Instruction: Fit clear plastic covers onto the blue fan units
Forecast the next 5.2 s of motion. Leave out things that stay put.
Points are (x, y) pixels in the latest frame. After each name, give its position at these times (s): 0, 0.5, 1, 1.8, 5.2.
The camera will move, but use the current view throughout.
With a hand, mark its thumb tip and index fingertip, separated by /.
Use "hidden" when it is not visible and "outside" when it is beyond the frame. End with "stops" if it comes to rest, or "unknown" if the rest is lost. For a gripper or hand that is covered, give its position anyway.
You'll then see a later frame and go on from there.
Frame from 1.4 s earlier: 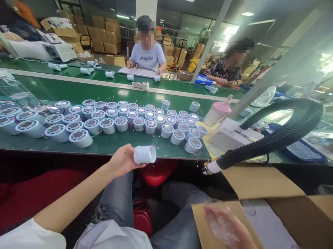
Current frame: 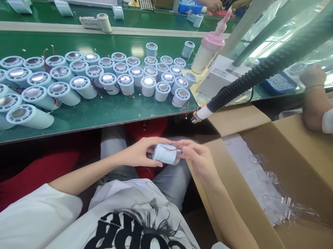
light blue fan unit: (165, 154) (164, 155) (165, 159) (163, 159) (193, 46)
clear plastic cover: (171, 155) (170, 157) (171, 161) (169, 161) (192, 48)
left hand: (163, 166)/(173, 143) (161, 170)/(172, 142) (159, 178)/(174, 145) (156, 178)/(171, 146) (151, 96)/(136, 86)
right hand: (181, 148)/(182, 156) (171, 171)/(174, 151) (172, 176)/(176, 152) (174, 156)/(172, 153) (259, 156)/(247, 152)

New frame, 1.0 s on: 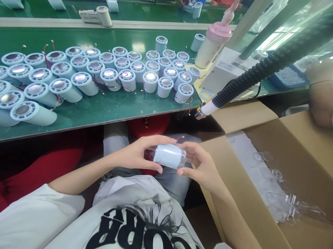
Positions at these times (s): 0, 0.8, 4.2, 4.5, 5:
light blue fan unit: (168, 156) (166, 156) (198, 36) stops
clear plastic cover: (175, 157) (173, 158) (197, 38) stops
clear plastic cover: hidden hidden (249, 157) (215, 151) (206, 157)
left hand: (162, 174)/(177, 142) (159, 174)/(175, 143) (153, 91)/(137, 81) (146, 103)/(128, 94) (158, 90)/(138, 89)
right hand: (175, 173)/(179, 148) (177, 152)/(175, 149) (265, 153)/(253, 149) (222, 151)/(213, 145) (216, 155)/(203, 150)

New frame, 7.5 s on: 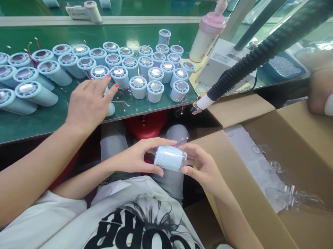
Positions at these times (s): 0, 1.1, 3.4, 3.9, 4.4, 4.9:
light blue fan unit: (155, 91) (155, 91) (155, 91) (152, 91) (148, 132) (161, 148)
right hand: (180, 169)/(179, 149) (182, 143)/(173, 164) unknown

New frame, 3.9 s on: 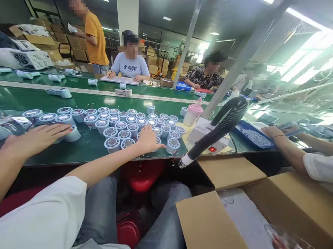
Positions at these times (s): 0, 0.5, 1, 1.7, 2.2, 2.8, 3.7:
light blue fan unit: (155, 142) (143, 177) (152, 197) (157, 206) (155, 212) (157, 212) (157, 207)
clear plastic cover: hidden hidden (164, 201) (162, 209) (161, 213) (162, 215) (161, 210)
left hand: (168, 145)/(157, 140) (145, 160)/(151, 171) (156, 205)/(159, 192) (152, 218)/(163, 190) (147, 233)/(164, 194) (147, 234)/(164, 196) (148, 226)/(163, 189)

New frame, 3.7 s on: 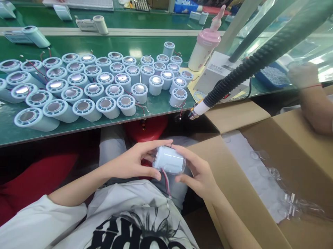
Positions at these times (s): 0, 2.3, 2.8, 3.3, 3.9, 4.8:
light blue fan unit: (169, 160) (190, 41) (190, 41) (190, 41) (190, 41) hidden
clear plastic cover: (175, 163) (190, 44) (190, 44) (190, 44) (190, 44) hidden
light blue fan unit: (126, 105) (127, 102) (124, 113) (157, 143) (163, 148) (169, 151)
clear plastic cover: hidden hidden hidden (197, 156) (177, 150) (177, 154)
left hand: (162, 177)/(172, 143) (136, 106)/(122, 103) (124, 122)/(133, 107) (156, 117)/(164, 143) (171, 159)/(171, 139) (169, 161)/(174, 139)

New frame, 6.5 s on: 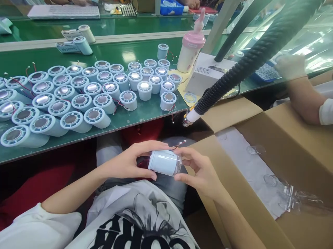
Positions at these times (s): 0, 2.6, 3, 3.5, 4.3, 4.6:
light blue fan unit: (163, 163) (172, 49) (172, 49) (172, 49) hidden hidden
clear plastic cover: (171, 164) (171, 50) (171, 50) (171, 50) hidden hidden
light blue fan unit: (97, 118) (97, 126) (134, 167) (145, 151) (150, 156) (150, 159)
clear plastic cover: hidden (179, 159) (154, 144) (154, 153) (154, 156) (155, 159)
left hand: (156, 179)/(169, 148) (100, 126)/(91, 124) (141, 149)/(145, 158) (151, 164)/(151, 141) (145, 173)/(153, 141) (144, 176)/(152, 143)
right hand: (174, 177)/(174, 153) (187, 154)/(175, 157) (156, 153)/(144, 141) (158, 148)/(157, 157) (157, 170)/(157, 151) (158, 170)/(158, 149)

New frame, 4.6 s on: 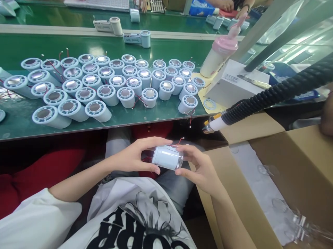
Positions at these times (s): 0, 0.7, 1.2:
left hand: (160, 174)/(172, 143) (159, 178)/(174, 146) (157, 178)/(174, 149)
right hand: (175, 171)/(176, 150) (181, 156)/(177, 152) (179, 145)/(170, 165)

